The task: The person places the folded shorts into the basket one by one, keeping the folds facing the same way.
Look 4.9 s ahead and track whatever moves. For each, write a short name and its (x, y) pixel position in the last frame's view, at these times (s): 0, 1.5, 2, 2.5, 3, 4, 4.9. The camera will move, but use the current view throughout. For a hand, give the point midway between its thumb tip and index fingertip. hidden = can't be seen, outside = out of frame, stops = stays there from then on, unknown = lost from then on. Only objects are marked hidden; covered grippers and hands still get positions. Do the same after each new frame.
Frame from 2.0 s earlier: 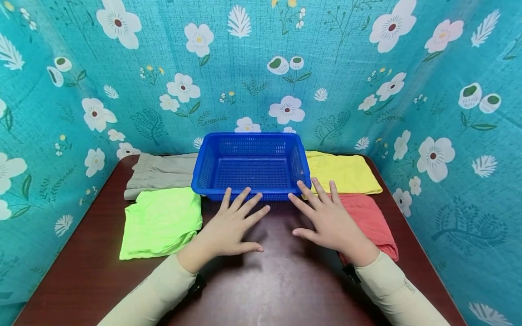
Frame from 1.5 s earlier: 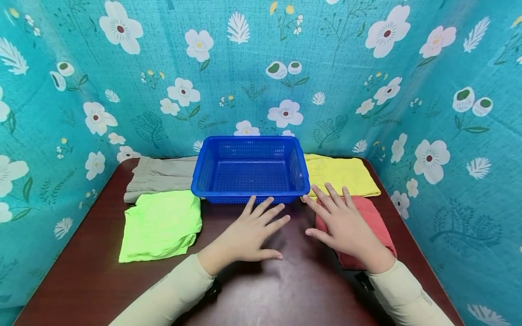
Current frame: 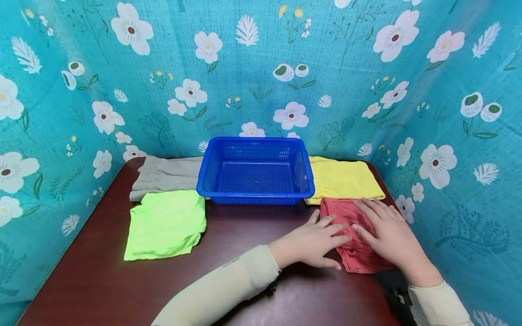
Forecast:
folded coral red shorts: (359, 234) (359, 234) (359, 234) (356, 235) (351, 239) (343, 242) (330, 245)
left hand: (351, 253) (362, 244) (360, 245) (359, 247) (355, 252) (344, 256) (332, 258)
right hand: (360, 217) (379, 229) (373, 232) (371, 235) (366, 239) (356, 242) (345, 245)

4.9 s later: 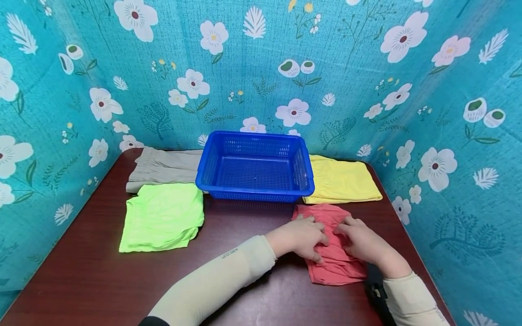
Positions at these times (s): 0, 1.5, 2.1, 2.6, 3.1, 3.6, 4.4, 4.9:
folded coral red shorts: (331, 244) (313, 245) (304, 245) (296, 244) (291, 244) (284, 244) (267, 243) (265, 242)
left hand: (331, 257) (310, 257) (300, 257) (294, 256) (288, 256) (281, 256) (266, 252) (265, 248)
right hand: (343, 244) (327, 244) (318, 243) (311, 242) (306, 242) (298, 241) (282, 239) (279, 239)

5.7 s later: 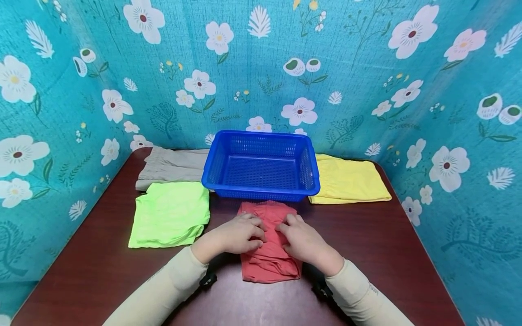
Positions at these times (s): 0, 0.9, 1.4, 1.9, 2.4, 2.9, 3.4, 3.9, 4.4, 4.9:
left hand: (267, 245) (265, 224) (253, 218) (248, 218) (251, 223) (255, 221) (257, 219) (257, 220) (256, 218) (255, 215)
right hand: (285, 239) (296, 225) (301, 226) (299, 232) (300, 233) (301, 235) (299, 231) (294, 227) stops

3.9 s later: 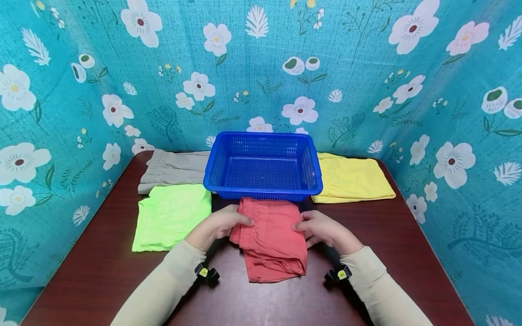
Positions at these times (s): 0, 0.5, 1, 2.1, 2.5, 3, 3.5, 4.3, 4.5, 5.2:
folded coral red shorts: (272, 238) (272, 236) (272, 235) (271, 233) (270, 228) (269, 224) (273, 218) (274, 195) (275, 192) (272, 171)
left hand: (259, 221) (258, 219) (257, 217) (254, 212) (253, 208) (251, 203) (254, 198) (256, 177) (258, 174) (254, 154)
right hand: (297, 227) (294, 227) (294, 225) (295, 221) (295, 217) (295, 212) (299, 206) (300, 185) (300, 181) (298, 163)

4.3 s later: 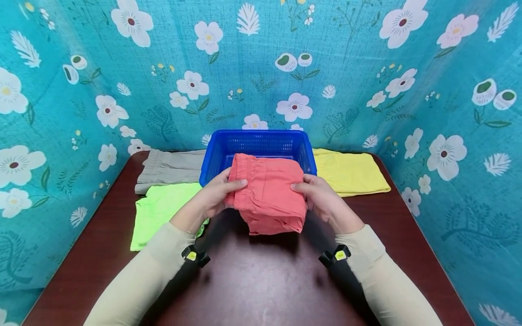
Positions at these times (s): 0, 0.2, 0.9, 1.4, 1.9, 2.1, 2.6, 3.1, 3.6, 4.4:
folded coral red shorts: (268, 192) (270, 189) (266, 168) (265, 155) (264, 146) (263, 145) (262, 146) (262, 150) (262, 157) (265, 162)
left hand: (251, 175) (252, 172) (249, 152) (247, 137) (247, 129) (246, 129) (246, 129) (246, 135) (247, 141) (252, 149)
right hand: (294, 181) (295, 177) (292, 160) (292, 146) (289, 137) (289, 135) (286, 137) (285, 143) (285, 150) (286, 157)

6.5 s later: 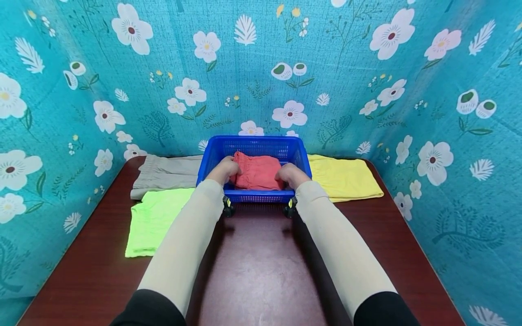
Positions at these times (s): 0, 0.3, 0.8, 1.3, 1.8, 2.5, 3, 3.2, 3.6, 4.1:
left hand: (243, 167) (241, 167) (239, 172) (240, 172) (241, 173) (245, 169) (246, 177) (244, 178) (229, 182) (198, 197)
right hand: (281, 178) (283, 180) (286, 182) (285, 180) (285, 179) (283, 173) (280, 169) (279, 171) (270, 178) (257, 185)

